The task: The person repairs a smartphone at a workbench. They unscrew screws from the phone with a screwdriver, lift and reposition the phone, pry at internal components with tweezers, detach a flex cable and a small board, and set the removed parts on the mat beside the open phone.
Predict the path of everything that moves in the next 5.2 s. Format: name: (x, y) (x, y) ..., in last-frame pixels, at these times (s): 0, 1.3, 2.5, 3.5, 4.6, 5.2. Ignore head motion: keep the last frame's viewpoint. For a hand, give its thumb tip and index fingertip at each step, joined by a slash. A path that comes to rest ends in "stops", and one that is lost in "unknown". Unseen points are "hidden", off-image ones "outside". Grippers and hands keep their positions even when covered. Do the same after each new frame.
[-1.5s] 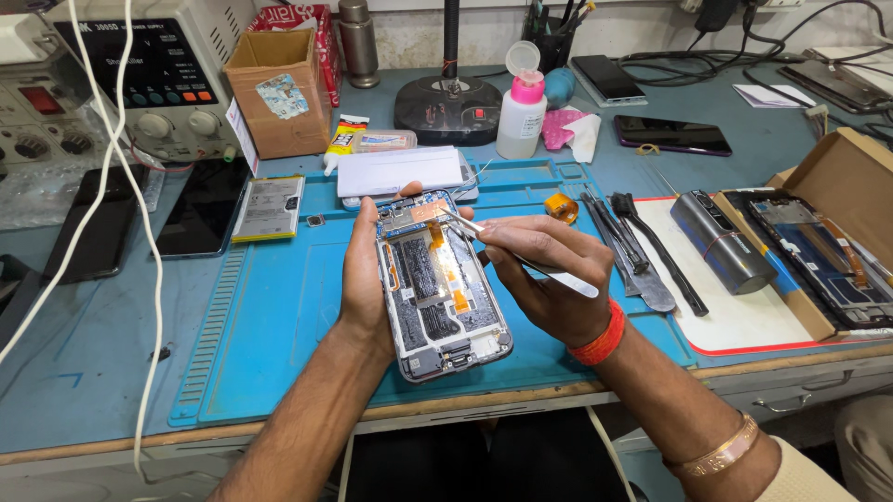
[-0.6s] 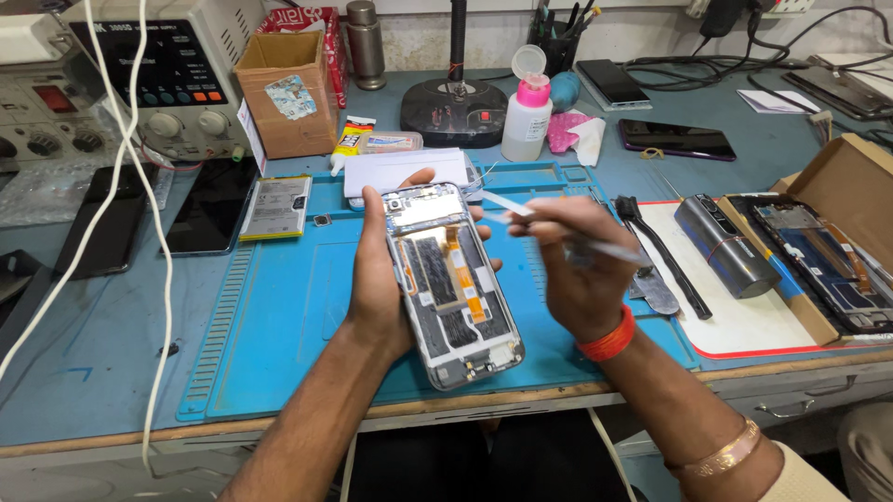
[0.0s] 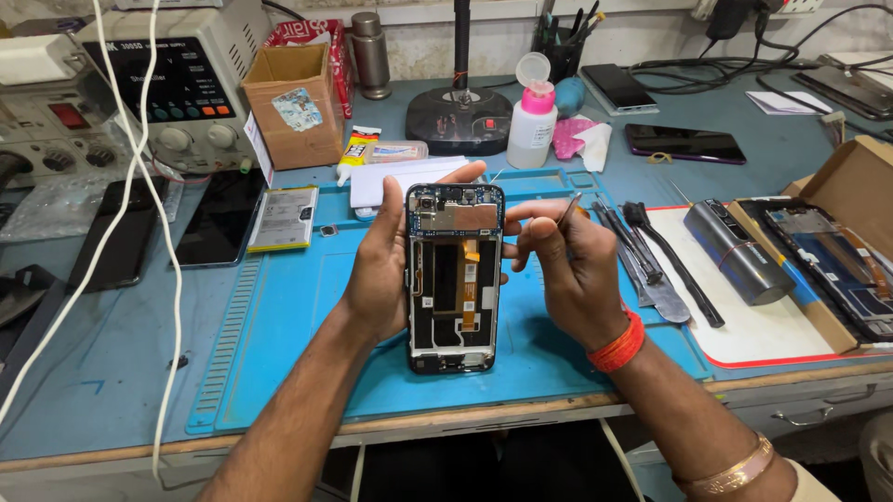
metal tweezers: (564, 216) (583, 214) (578, 231) (551, 262) (540, 275) (528, 276)
phone motherboard with copper shield: (456, 213) (449, 210) (439, 213) (439, 218) (426, 211) (419, 210)
left hand: (383, 179)/(481, 166) (384, 182)/(463, 158) (382, 185)/(455, 181) (385, 186)/(454, 183) (366, 193)/(431, 179) (365, 198)/(428, 178)
right hand: (540, 225)/(513, 217) (567, 206)/(591, 202) (546, 228)/(542, 208) (514, 252)/(510, 233) (502, 256)/(493, 234) (493, 265)/(483, 242)

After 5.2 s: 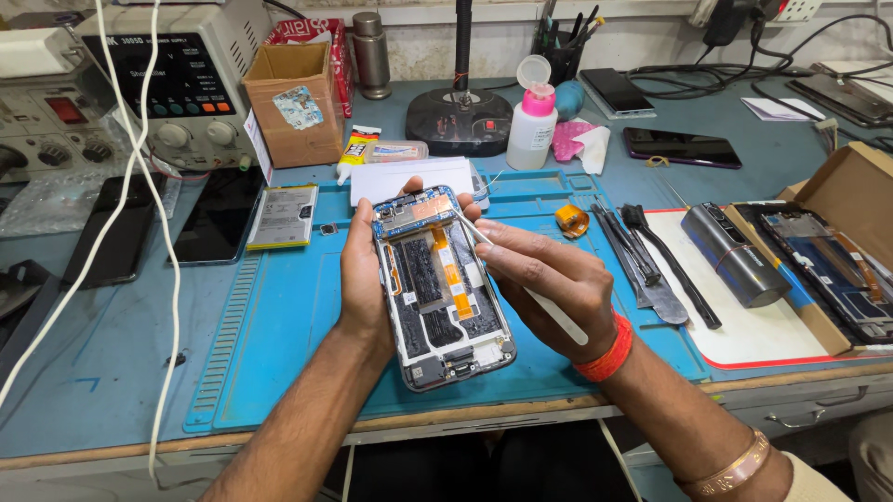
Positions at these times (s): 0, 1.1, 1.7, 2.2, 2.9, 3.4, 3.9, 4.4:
open smartphone chassis with black interior: (441, 289) (452, 325) (464, 330) (473, 326) (476, 321) (470, 334) (465, 334) (461, 329)
metal tweezers: (523, 279) (521, 248) (510, 275) (508, 278) (505, 276) (516, 261) (521, 262) (525, 249)
phone motherboard with copper shield: (416, 212) (459, 249) (460, 253) (456, 251) (456, 252) (468, 250) (468, 247) (468, 234)
left hand: (362, 199)/(425, 180) (412, 207)/(478, 215) (415, 209)/(477, 224) (416, 208)/(475, 225) (413, 208)/(476, 228) (416, 213)/(488, 237) (413, 209)/(492, 233) (410, 210)/(500, 248)
right hand: (489, 268)/(480, 245) (476, 285)/(476, 213) (484, 282)/(484, 241) (478, 277)/(494, 259) (485, 279)/(503, 260) (500, 261)/(513, 251) (496, 258)/(510, 247) (502, 249)/(510, 235)

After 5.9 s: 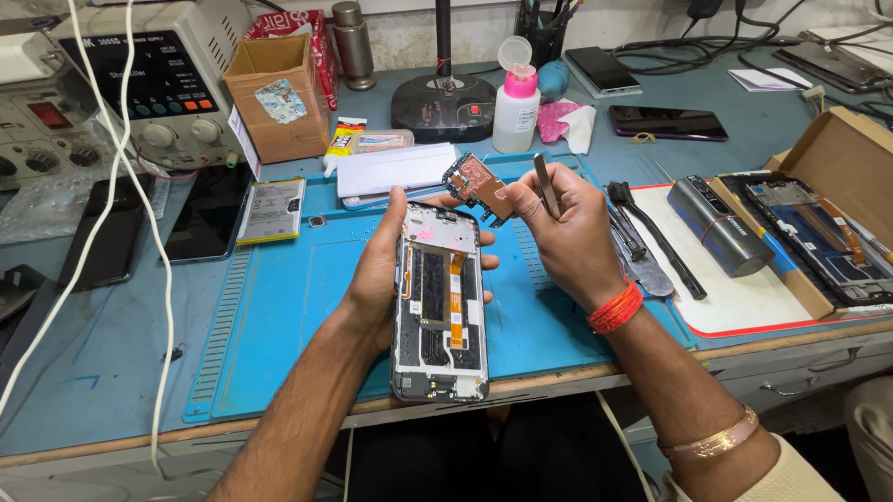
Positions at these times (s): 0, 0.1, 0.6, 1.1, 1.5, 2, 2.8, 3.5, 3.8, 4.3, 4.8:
open smartphone chassis with black interior: (440, 303) (438, 300) (438, 298) (438, 298) (436, 297) (436, 297) (402, 264) (408, 268) (409, 268) (409, 269) (420, 275)
metal tweezers: (547, 188) (545, 188) (562, 178) (567, 175) (563, 176) (559, 177) (558, 175) (545, 184) (536, 191) (539, 194) (542, 182)
phone motherboard with copper shield: (480, 187) (480, 188) (484, 184) (484, 182) (480, 182) (477, 184) (500, 183) (500, 210) stops
left hand: (391, 188)/(463, 203) (387, 187)/(459, 199) (380, 188)/(455, 196) (378, 187)/(456, 196) (376, 187)/(453, 194) (375, 187)/(452, 195) (305, 187)/(371, 171) (316, 185)/(384, 170) (316, 186)/(387, 170) (317, 185)/(389, 170) (343, 184)/(423, 153)
right hand: (511, 189)/(513, 196) (509, 189)/(511, 197) (516, 187)/(516, 199) (517, 190)/(513, 197) (511, 194)/(509, 200) (509, 195)/(506, 196) (521, 187)/(531, 193) (524, 207)/(530, 214) (526, 206)/(534, 213) (529, 209)/(539, 215) (518, 184)/(534, 199)

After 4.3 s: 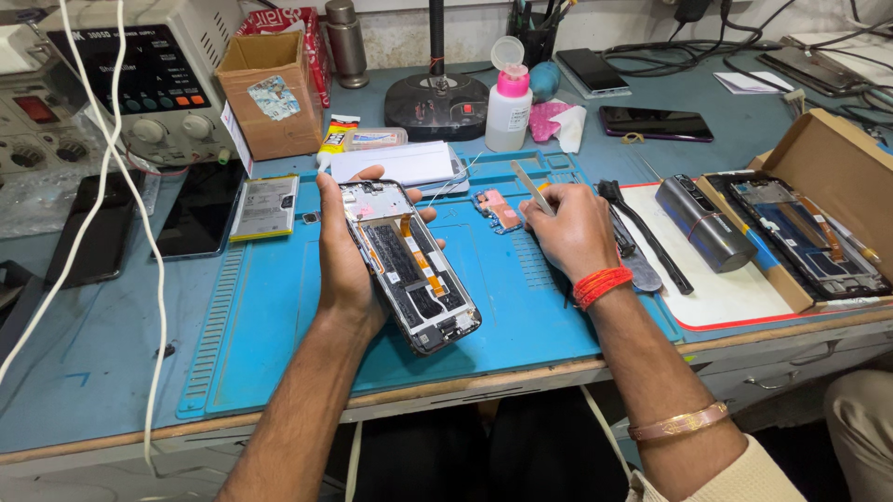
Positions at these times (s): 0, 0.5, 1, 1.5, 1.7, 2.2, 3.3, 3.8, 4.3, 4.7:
open smartphone chassis with black interior: (407, 265) (420, 270) (423, 268) (396, 247) (345, 250) (231, 299) (322, 279) (345, 286) (358, 281) (358, 281)
metal tweezers: (534, 191) (538, 179) (529, 183) (530, 182) (529, 180) (528, 185) (522, 190) (537, 166) (551, 244) (555, 244)
left hand: (316, 181)/(387, 167) (343, 178)/(421, 149) (348, 178)/(421, 143) (294, 176)/(358, 131) (226, 220)/(274, 161) (89, 337)/(101, 273) (240, 270)/(237, 230) (311, 342)/(300, 252) (329, 332)/(304, 254) (325, 330)/(309, 263)
right hand: (525, 206)/(535, 212) (514, 181)/(530, 195) (507, 183)/(524, 201) (511, 183)/(526, 196) (514, 187)/(521, 196) (504, 184)/(531, 215) (504, 190)/(518, 202) (534, 181)/(532, 174) (548, 258)/(551, 232) (551, 255)/(553, 223)

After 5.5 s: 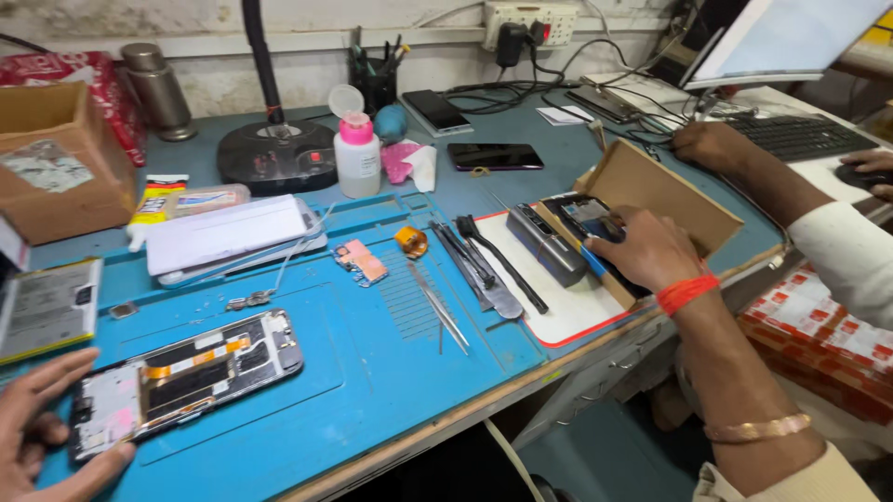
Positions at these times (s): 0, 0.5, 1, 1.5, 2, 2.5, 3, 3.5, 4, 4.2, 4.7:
open smartphone chassis with black interior: (188, 379) (218, 366) (221, 363) (186, 369) (139, 373) (150, 375) (158, 375) (159, 374) (190, 371) (209, 370) (220, 363)
phone display frame with shiny blue interior: (593, 230) (607, 233) (569, 217) (354, 377) (357, 338) (471, 306) (384, 329) (323, 387) (347, 390) stops
left hand: (142, 437)/(93, 348) (158, 444)/(121, 351) (159, 442)/(126, 348) (131, 440)/(64, 391) (86, 432)/outside (95, 445)/outside (100, 447)/(10, 397) (101, 441)/(9, 387) (132, 453)/(56, 386) (147, 457)/(80, 384) (162, 444)/(96, 370)
right hand: (593, 245)/(615, 223) (590, 238)/(615, 194) (564, 237)/(583, 153) (384, 416)/(321, 329) (382, 371)/(349, 272) (475, 313)/(451, 244) (420, 374)/(388, 269) (356, 440)/(308, 330) (399, 420)/(352, 328) (395, 421)/(355, 333) (400, 416)/(361, 340)

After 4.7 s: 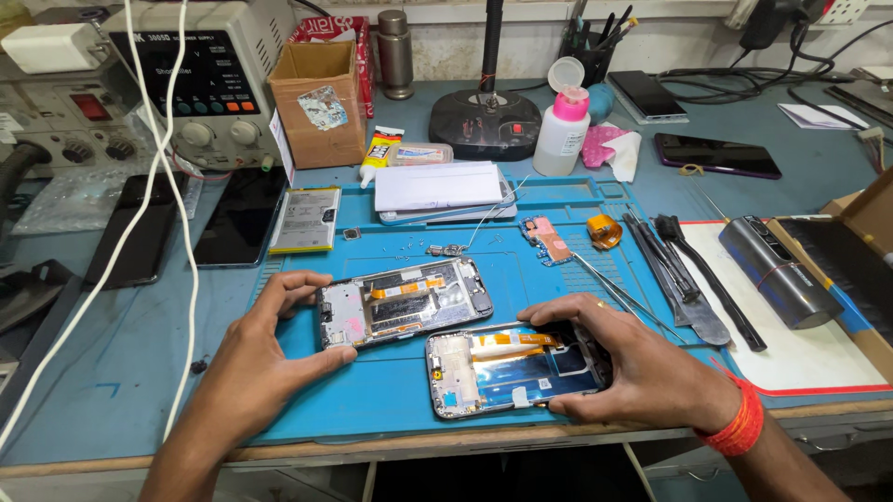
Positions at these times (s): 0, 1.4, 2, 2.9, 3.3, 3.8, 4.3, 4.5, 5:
metal tweezers: (625, 297) (592, 272) stops
left hand: (357, 353)/(324, 279) (414, 379)/(430, 360) (436, 370)/(441, 372) (433, 366)/(431, 365) (425, 366)/(425, 357) (393, 454)/(389, 453) (393, 450)/(384, 448) (394, 463)/(380, 458) (393, 445)/(351, 456)
right hand: (556, 406)/(532, 319) (609, 292)/(621, 290) (604, 283)/(620, 286) (546, 334)/(549, 322) stops

